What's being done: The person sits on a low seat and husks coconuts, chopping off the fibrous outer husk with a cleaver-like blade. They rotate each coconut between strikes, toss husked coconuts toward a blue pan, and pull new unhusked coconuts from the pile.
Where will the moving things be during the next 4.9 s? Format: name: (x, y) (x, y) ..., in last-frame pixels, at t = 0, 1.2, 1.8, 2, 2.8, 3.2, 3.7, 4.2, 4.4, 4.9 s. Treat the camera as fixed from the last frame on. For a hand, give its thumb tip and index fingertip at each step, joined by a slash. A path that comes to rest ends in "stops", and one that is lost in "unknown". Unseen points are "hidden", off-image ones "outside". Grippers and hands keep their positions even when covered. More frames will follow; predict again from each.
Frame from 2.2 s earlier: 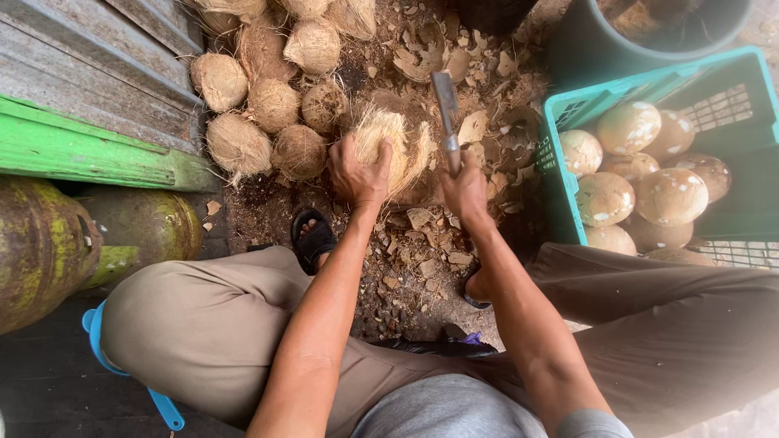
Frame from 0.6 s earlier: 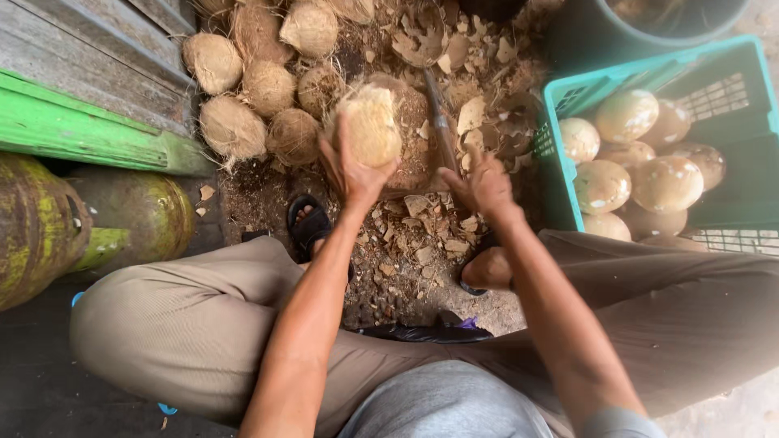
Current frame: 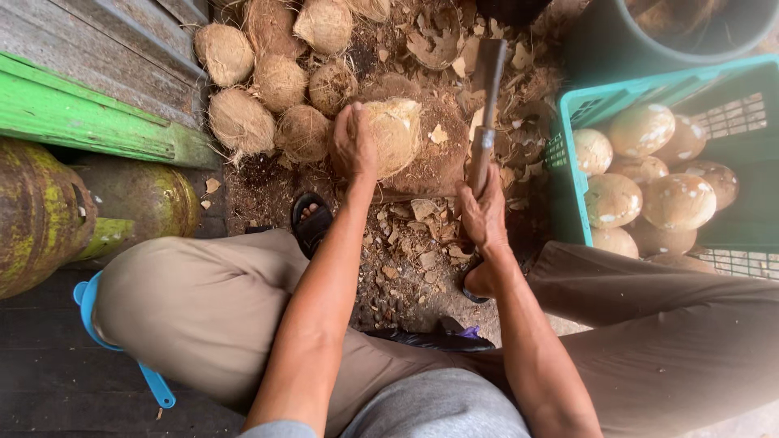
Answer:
cleaver with wooden handle: (484, 134) (442, 172) (565, 97) (438, 160) (560, 90) (439, 164) (441, 159) (451, 171) (547, 117) (553, 113)
left hand: (361, 108)/(353, 107) (375, 97)/(375, 99) (370, 96)/(366, 110) (375, 99)/(373, 106) (383, 101)/(372, 102) (377, 107)/(342, 96) (379, 126)/(351, 105) (390, 116)/(355, 102) (384, 114)/(352, 99) (383, 119)/(352, 101)
right hand: (460, 174)/(470, 168) (429, 193)/(431, 199) (493, 128)/(486, 152) (429, 188)/(431, 206) (480, 140)/(481, 167) (430, 195)/(426, 203) (423, 193)/(432, 213) (434, 205)/(437, 215) (477, 164)/(477, 180) (471, 155)/(473, 176)

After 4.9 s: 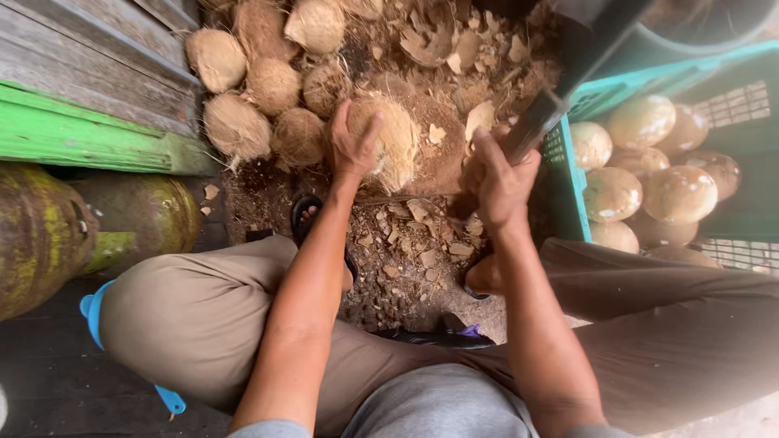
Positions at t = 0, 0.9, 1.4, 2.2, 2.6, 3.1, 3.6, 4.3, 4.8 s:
cleaver with wooden handle: (548, 105) (469, 121) (431, 163) (491, 104) (428, 148) (502, 105) (564, 71) (421, 187) (482, 142)
left hand: (376, 115)/(345, 97) (364, 109)/(343, 88) (381, 104)/(357, 94) (368, 102)/(361, 98) (372, 105)/(359, 102) (362, 111)/(339, 124) (352, 108)/(330, 121) (348, 121)/(340, 132) (368, 121)/(338, 122)
right hand: (466, 151)/(469, 172) (447, 165)/(448, 177) (420, 197)/(424, 198) (451, 155)/(448, 172) (427, 187)/(434, 200) (458, 146)/(464, 174) (477, 138)/(483, 165) (414, 191)/(424, 205) (457, 175)/(460, 173)

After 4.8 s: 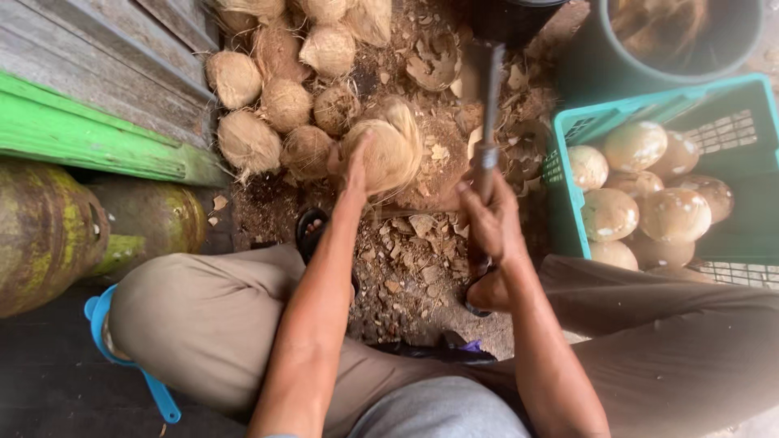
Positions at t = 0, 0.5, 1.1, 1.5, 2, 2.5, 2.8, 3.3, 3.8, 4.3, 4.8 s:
fibrous tan coconut: (381, 153) (383, 156) (385, 159) (383, 169) (383, 165) (384, 163) (384, 161) (381, 163) (378, 170) (377, 163) (387, 174)
cleaver with wooden handle: (487, 153) (449, 179) (473, 155) (443, 192) (436, 200) (437, 199) (489, 163) (492, 164) (463, 182) stops
left hand: (373, 133)/(344, 134) (374, 132)/(359, 132) (377, 137)/(366, 139) (398, 149)/(373, 139) (382, 138)/(360, 137) (381, 135)/(363, 132) (375, 132)/(366, 129) (379, 138)/(361, 134) (375, 142)/(356, 128) (380, 149)/(363, 137) (386, 152)/(371, 137)
right hand: (461, 186)/(465, 185) (436, 199)/(442, 210) (456, 186)/(458, 204) (422, 220)/(431, 235) (421, 213)/(426, 220) (414, 211)/(417, 220) (454, 190)/(461, 212) (454, 194)/(459, 211) (435, 211)/(444, 223) (450, 219)/(445, 224) (459, 207)/(475, 165)

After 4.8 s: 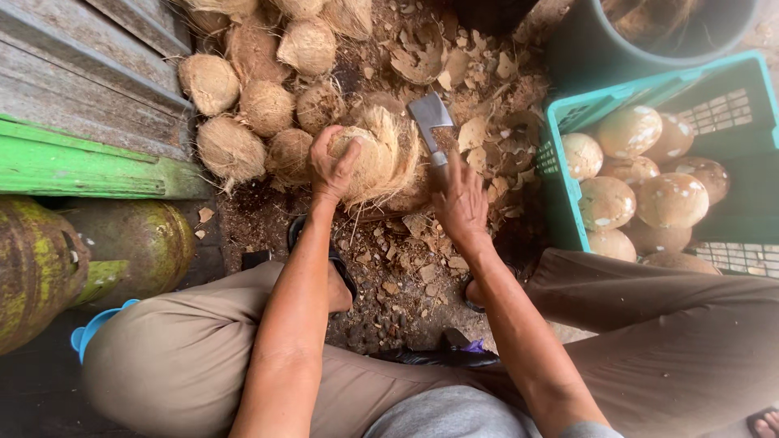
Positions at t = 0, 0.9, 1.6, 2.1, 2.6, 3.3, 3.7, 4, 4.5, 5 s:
fibrous tan coconut: (359, 159) (361, 144) (369, 142) (368, 152) (361, 160) (348, 150) (353, 156) (354, 149) (368, 159) (365, 139)
cleaver with wooden handle: (438, 156) (440, 145) (440, 145) (440, 145) (440, 145) (440, 145) (440, 145) (445, 154) (494, 151) (605, 103)
tuft of coconut husk: (396, 170) (376, 200) (608, 121) (638, 18) stops
left hand: (354, 135)/(339, 120) (386, 134)/(351, 118) (380, 132)/(340, 115) (364, 124)/(339, 120) (374, 137)/(352, 118) (366, 126)/(351, 112) (373, 127)/(362, 116) (362, 112)/(350, 131) (382, 132)/(344, 130) (353, 103)/(332, 103)
right hand: (440, 191)/(454, 144) (380, 201)/(392, 215) (633, 152)/(610, 119) (413, 152)/(379, 112) (396, 184)/(393, 141) (381, 172)/(385, 173) (366, 182)/(382, 157) (423, 186)/(447, 147) (454, 184)/(464, 172) (519, 141)/(533, 122)

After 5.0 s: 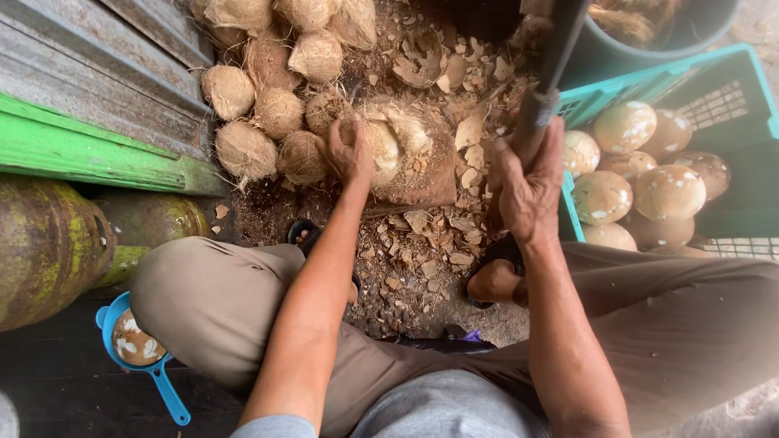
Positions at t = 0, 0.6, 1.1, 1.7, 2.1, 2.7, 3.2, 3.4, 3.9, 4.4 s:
fibrous tan coconut: (370, 148) (383, 146) (378, 153) (362, 154) (369, 153) (360, 161) (359, 169) (363, 176) (350, 189) (349, 205)
cleaver with wooden handle: (543, 100) (458, 146) (444, 169) (427, 178) (442, 164) (441, 169) (449, 180) (490, 158) (472, 171) (472, 171)
long strip of coconut husk: hidden hidden hidden hidden hidden (397, 163) (397, 163) (397, 163) (358, 226) (344, 250)
left hand: (359, 115)/(340, 116) (364, 122)/(357, 116) (360, 120)/(366, 123) (344, 133)/(351, 131) (358, 124)/(349, 128) (349, 136)/(348, 144) (350, 151)/(349, 144) (353, 157)/(344, 146) (340, 177)/(334, 153) (344, 184)/(323, 165)
right hand: (500, 143)/(512, 125) (451, 174)/(456, 180) (437, 194)/(450, 207) (419, 203)/(429, 210) (424, 186)/(434, 204) (429, 198)/(434, 215) (435, 201)/(437, 214) (463, 182)/(472, 198) (377, 186)/(397, 174) (348, 240)/(368, 211)

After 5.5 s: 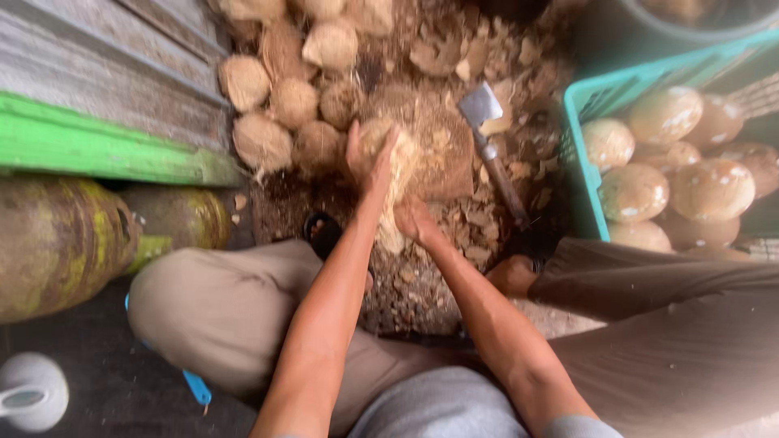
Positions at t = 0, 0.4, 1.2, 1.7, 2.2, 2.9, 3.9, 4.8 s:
cleaver with wooden handle: (488, 151) (488, 151) (488, 151) (488, 151) (489, 129) (498, 117) (492, 149) (455, 167)
long strip of coconut husk: (389, 226) (422, 230) (551, 98) outside stops
left hand: (399, 123)/(365, 110) (399, 119)/(376, 111) (391, 126)/(373, 117) (379, 124)/(354, 121) (355, 119)/(354, 126) (353, 114)/(362, 136) (354, 113)/(358, 127) (350, 111)/(362, 126)
right hand: (387, 199)/(400, 194) (418, 202)/(425, 187) unknown

